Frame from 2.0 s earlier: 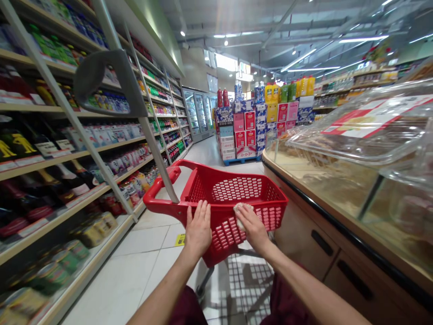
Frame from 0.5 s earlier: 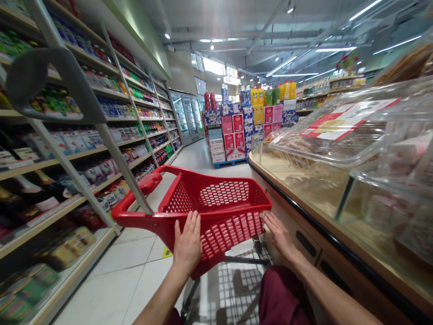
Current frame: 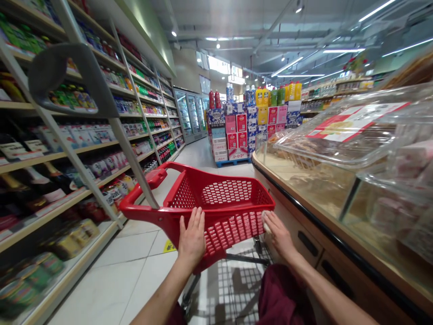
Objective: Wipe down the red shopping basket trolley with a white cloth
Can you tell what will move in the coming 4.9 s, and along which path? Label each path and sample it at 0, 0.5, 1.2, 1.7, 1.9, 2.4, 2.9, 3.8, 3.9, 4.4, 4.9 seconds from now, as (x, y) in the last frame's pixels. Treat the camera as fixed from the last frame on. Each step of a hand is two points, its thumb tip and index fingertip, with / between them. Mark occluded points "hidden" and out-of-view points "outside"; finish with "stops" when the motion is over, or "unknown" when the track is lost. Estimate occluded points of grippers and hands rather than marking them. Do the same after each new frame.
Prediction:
white cloth: (267, 221) (233, 219) (215, 230) (192, 232) (188, 239) (169, 241) (163, 211) (215, 210) (232, 207) (264, 201) (240, 204)
left hand: (200, 234)/(204, 212) (199, 238)/(202, 215) (186, 236)/(191, 212) (162, 235)/(167, 211) (150, 240)/(156, 214) (137, 232)/(144, 206) (137, 233)/(143, 208) (188, 227)/(190, 207) (188, 227)/(191, 206) (198, 227)/(200, 207) (200, 224)/(201, 205)
right hand: (274, 229)/(262, 216) (237, 233)/(227, 224) (217, 238)/(205, 231) (198, 239)/(183, 233) (190, 244)/(176, 238) (166, 246)/(155, 243) (171, 220)/(159, 211) (226, 214)/(216, 205) (238, 212)/(228, 203) (263, 208)/(256, 198) (246, 210)/(237, 198)

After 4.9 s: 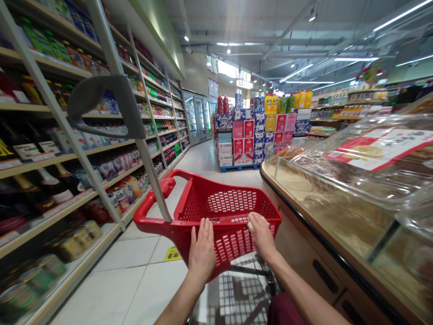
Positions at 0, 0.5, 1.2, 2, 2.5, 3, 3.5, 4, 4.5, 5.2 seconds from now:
white cloth: (251, 223) (229, 225) (234, 221) (239, 220) (250, 220) (268, 216) (224, 220) (207, 219) (189, 223) (187, 206)
left hand: (210, 245)/(211, 223) (211, 244)/(212, 223) (198, 242)/(199, 221) (199, 244)/(200, 222) (200, 244)/(201, 221) (203, 243)/(203, 221) (208, 241)/(207, 221) (170, 231)/(168, 213) (173, 227)/(175, 215) (174, 229)/(179, 216)
right hand: (258, 231)/(248, 217) (241, 233)/(229, 219) (242, 229)/(230, 214) (247, 228)/(239, 216) (258, 226)/(249, 217) (267, 222)/(261, 212) (234, 226)/(225, 214) (214, 225)/(204, 214) (199, 228)/(190, 215) (186, 215)/(172, 211)

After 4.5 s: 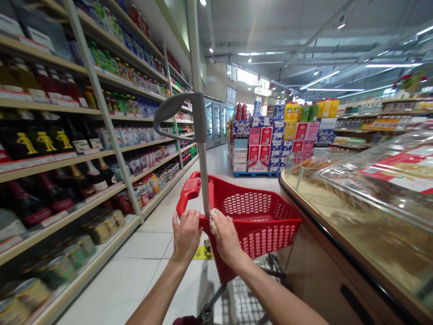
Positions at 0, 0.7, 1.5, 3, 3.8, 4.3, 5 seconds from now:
red shopping basket trolley: (242, 220) (240, 216) (238, 213) (226, 210) (226, 212) (231, 212) (239, 212)
white cloth: (214, 222) (216, 206) (245, 227) (246, 217) (226, 207) (200, 202) (205, 207)
left hand: (200, 224)/(201, 213) (201, 226)/(205, 214) (222, 215)/(223, 211) (243, 205)/(246, 200) (223, 215)/(226, 205) (205, 202)/(210, 198) (210, 205)/(213, 200)
right hand: (223, 229)/(215, 215) (214, 214)/(203, 208) (249, 231)/(243, 216) (246, 211)/(247, 188) (255, 213)/(252, 197) (264, 213)/(260, 200) (282, 218)/(277, 207)

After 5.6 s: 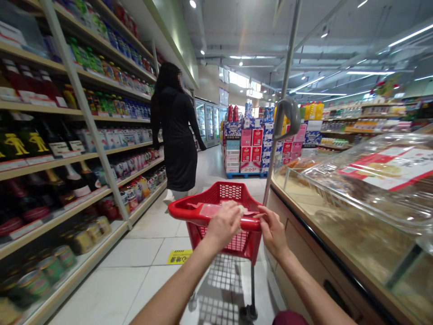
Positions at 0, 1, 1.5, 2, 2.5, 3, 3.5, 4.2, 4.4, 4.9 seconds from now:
white cloth: (238, 211) (232, 207) (224, 204) (200, 206) (171, 205) (181, 203) (210, 201) (215, 203) (230, 207) (207, 207)
left hand: (234, 215)/(237, 209) (231, 214)/(237, 198) (226, 206)/(229, 200) (197, 212)/(203, 204) (166, 213)/(176, 201) (185, 212)/(190, 202) (207, 209)/(214, 201) (216, 209)/(222, 202) (224, 214)/(230, 207) (212, 209)/(217, 202)

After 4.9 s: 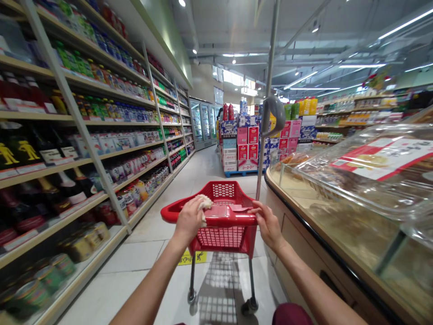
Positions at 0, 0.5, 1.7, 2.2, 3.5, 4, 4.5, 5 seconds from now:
white cloth: (204, 207) (228, 208) (252, 202) (248, 212) (255, 206) (255, 209) (267, 208) (243, 215)
left hand: (208, 208)/(214, 201) (227, 222)/(219, 196) (214, 224)/(209, 206) (214, 224)/(209, 208) (217, 222)/(211, 207) (219, 221)/(214, 206) stops
right hand: (259, 214)/(253, 203) (236, 213)/(232, 197) (260, 197)/(256, 197) (247, 216)/(241, 208) (256, 209)/(252, 199) (256, 214)/(251, 206) (265, 213)/(257, 200) (249, 217)/(242, 204)

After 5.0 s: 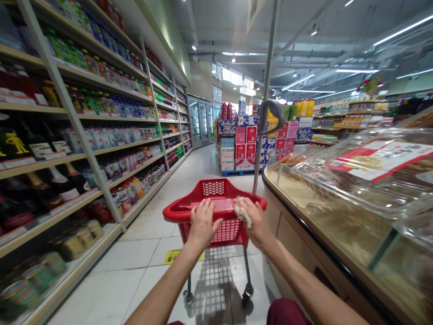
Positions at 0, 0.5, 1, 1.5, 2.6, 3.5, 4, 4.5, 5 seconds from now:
red shopping basket trolley: (215, 210) (215, 210) (216, 212) (214, 213) (216, 209) (206, 210) (207, 212) stops
white cloth: (242, 213) (228, 216) (241, 205) (225, 205) (246, 200) (255, 192) (243, 212) (231, 216) (254, 202)
left hand: (220, 217)/(215, 203) (211, 219)/(209, 204) (205, 221)/(201, 207) (185, 229)/(182, 210) (222, 217)/(219, 203) (215, 221)/(216, 208) (218, 221)/(219, 208) (220, 221)/(221, 207) (214, 221)/(214, 205)
right hand: (248, 215)/(240, 202) (238, 219)/(230, 208) (240, 211)/(234, 199) (228, 208)/(221, 196) (241, 208)/(235, 196) (257, 195)/(250, 190) (248, 213)/(241, 202) (240, 220)/(231, 209) (252, 209)/(247, 196)

